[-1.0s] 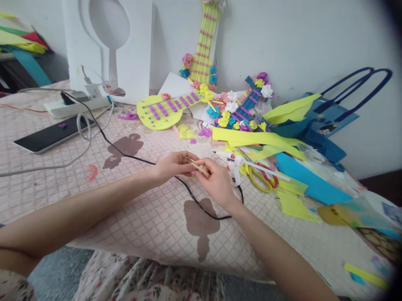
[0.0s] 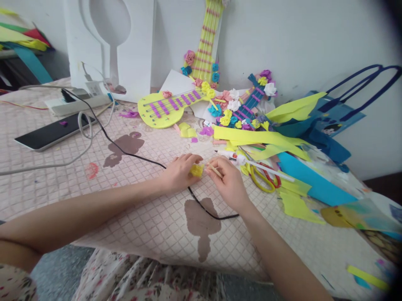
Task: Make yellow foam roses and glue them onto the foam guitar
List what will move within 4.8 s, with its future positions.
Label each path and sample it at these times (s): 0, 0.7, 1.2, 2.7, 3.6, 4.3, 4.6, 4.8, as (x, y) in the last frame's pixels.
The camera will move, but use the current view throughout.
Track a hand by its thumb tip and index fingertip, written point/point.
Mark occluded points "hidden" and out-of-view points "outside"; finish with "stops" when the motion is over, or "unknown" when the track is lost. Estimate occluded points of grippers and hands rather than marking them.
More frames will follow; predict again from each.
yellow foam rose: (197, 170) (194, 168) (194, 167) (183, 162) (183, 162) (192, 173) (194, 174) (196, 174)
thin wooden stick: (215, 171) (204, 182) (205, 192) (208, 202) (211, 185) (206, 178) stops
left hand: (200, 178)/(203, 163) (194, 175)/(201, 158) (193, 173)/(201, 155) (205, 195)/(194, 195) (181, 154)/(178, 145) (190, 179)/(200, 162) (191, 183)/(201, 165) (190, 178)/(198, 161)
right hand: (209, 170)/(209, 174) (208, 183)/(205, 184) (206, 189)/(199, 194) (198, 200)/(192, 194) (206, 186)/(202, 186) (205, 182)/(204, 179) (206, 182)/(206, 186) (207, 181)/(207, 186)

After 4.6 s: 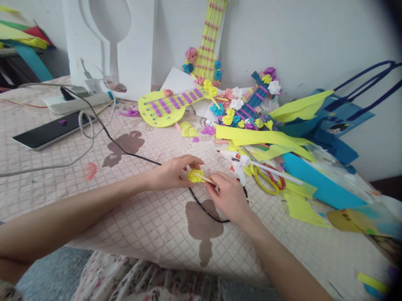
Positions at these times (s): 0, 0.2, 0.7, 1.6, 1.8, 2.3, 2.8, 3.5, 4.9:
yellow foam rose: (195, 176) (197, 175) (199, 175) (205, 173) (205, 172) (203, 171) (202, 172) (202, 171) (205, 169)
thin wooden stick: (208, 180) (209, 179) (210, 179) (216, 179) (218, 176) (218, 175) (218, 175) (220, 175) (224, 176)
left hand: (193, 184)/(203, 166) (191, 179)/(199, 162) (200, 179)/(198, 170) (202, 177)/(202, 178) (200, 172)/(199, 173) (196, 159)/(190, 160) (193, 158)/(189, 159) (183, 151)/(179, 150) (166, 122)/(165, 124)
right hand: (208, 183)/(208, 187) (209, 183)/(209, 188) (209, 183)/(211, 189) (211, 181)/(216, 189) (212, 180)/(217, 188) (213, 180)/(215, 185) (213, 180)/(215, 186) (215, 179)/(217, 186) (219, 177)/(221, 185)

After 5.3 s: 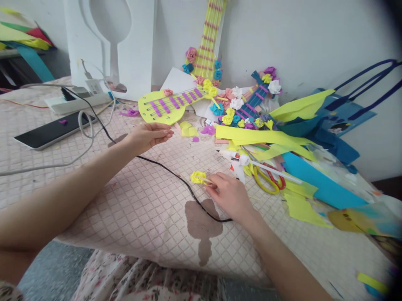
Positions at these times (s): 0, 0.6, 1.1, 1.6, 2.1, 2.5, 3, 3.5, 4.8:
left hand: (170, 134)/(170, 130) (178, 143)/(175, 151) (184, 154)/(179, 154) (194, 157)/(193, 156) (150, 120)/(149, 117) (135, 131)/(133, 130) (129, 110)/(124, 113) (129, 115)/(129, 113) (129, 116)/(130, 116)
right hand: (207, 187)/(210, 187) (210, 179)/(221, 190) (210, 181)/(217, 190) (212, 181)/(215, 189) stops

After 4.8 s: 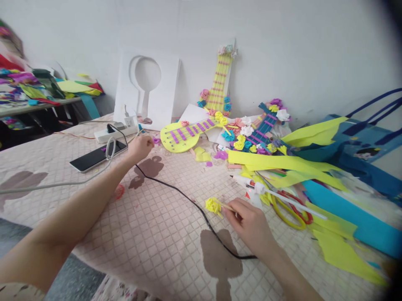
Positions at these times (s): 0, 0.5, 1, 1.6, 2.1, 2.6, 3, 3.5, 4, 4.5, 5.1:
thin wooden stick: (228, 207) (228, 207) (232, 203) (238, 197) (241, 196) (240, 203) (239, 204) (235, 213) (239, 203) stops
left hand: (153, 144)/(154, 144) (174, 158)/(174, 160) (211, 194)/(213, 186) (220, 206)/(221, 198) (221, 198)/(218, 202) (224, 204)/(216, 210) (224, 205)/(215, 211) (221, 194)/(213, 205) (221, 199)/(221, 200) (224, 202)/(220, 211) (221, 199)/(219, 202)
right hand: (226, 209)/(230, 218) (226, 208)/(230, 218) (221, 206)/(219, 203) (231, 198)/(234, 210) (231, 199)/(229, 205) (226, 203)/(221, 205) (225, 205)/(220, 209) (225, 208)/(223, 214) (227, 204)/(224, 207) (227, 203)/(221, 205) (229, 203)/(219, 198)

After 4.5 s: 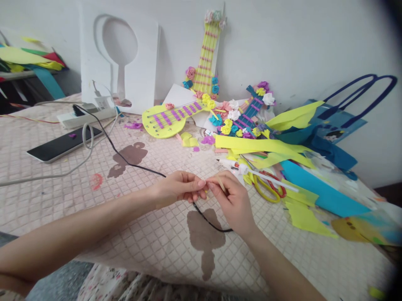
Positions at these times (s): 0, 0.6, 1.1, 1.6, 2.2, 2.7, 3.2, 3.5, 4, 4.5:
thin wooden stick: (222, 186) (224, 184) (224, 185) (232, 185) (220, 194) (230, 197) (225, 200) (239, 194) (213, 190) (208, 189)
left hand: (208, 183)/(205, 193) (205, 182)/(204, 185) (204, 183)/(201, 187) (205, 180)/(205, 186) (206, 182)/(197, 186) (142, 131)/(141, 122) (136, 127)/(136, 119) (165, 140)/(163, 139) (200, 204)/(209, 179) (195, 191)/(208, 178)
right hand: (212, 185)/(205, 187) (213, 185)/(203, 180) (213, 186)/(202, 181) (216, 184)/(205, 176) (211, 190)/(202, 174) (217, 190)/(207, 184) (218, 198)/(216, 199) (233, 194)/(237, 198) (215, 194)/(217, 195) (214, 192)/(210, 191)

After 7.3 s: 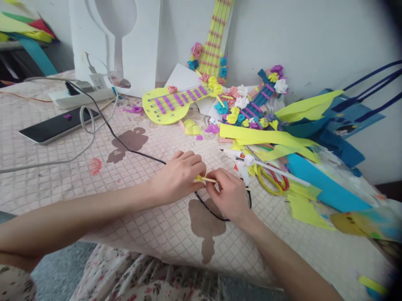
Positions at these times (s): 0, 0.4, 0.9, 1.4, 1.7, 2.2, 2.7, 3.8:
thin wooden stick: (211, 180) (210, 183) (212, 183) (226, 186) (229, 186) (228, 188) (227, 187) (229, 190)
left hand: (203, 180)/(200, 177) (201, 178)/(200, 180) (201, 181)/(200, 180) (198, 179)/(196, 182) (195, 179)/(196, 182) (191, 180)/(192, 176) (193, 180)/(193, 181) (194, 184)/(192, 186)
right hand: (211, 181)/(208, 182) (210, 182)/(207, 185) (211, 183)/(209, 186) (209, 179)/(209, 178) (212, 178)/(210, 180) (207, 182)/(204, 182) (205, 183)/(202, 184) (200, 187)/(199, 188)

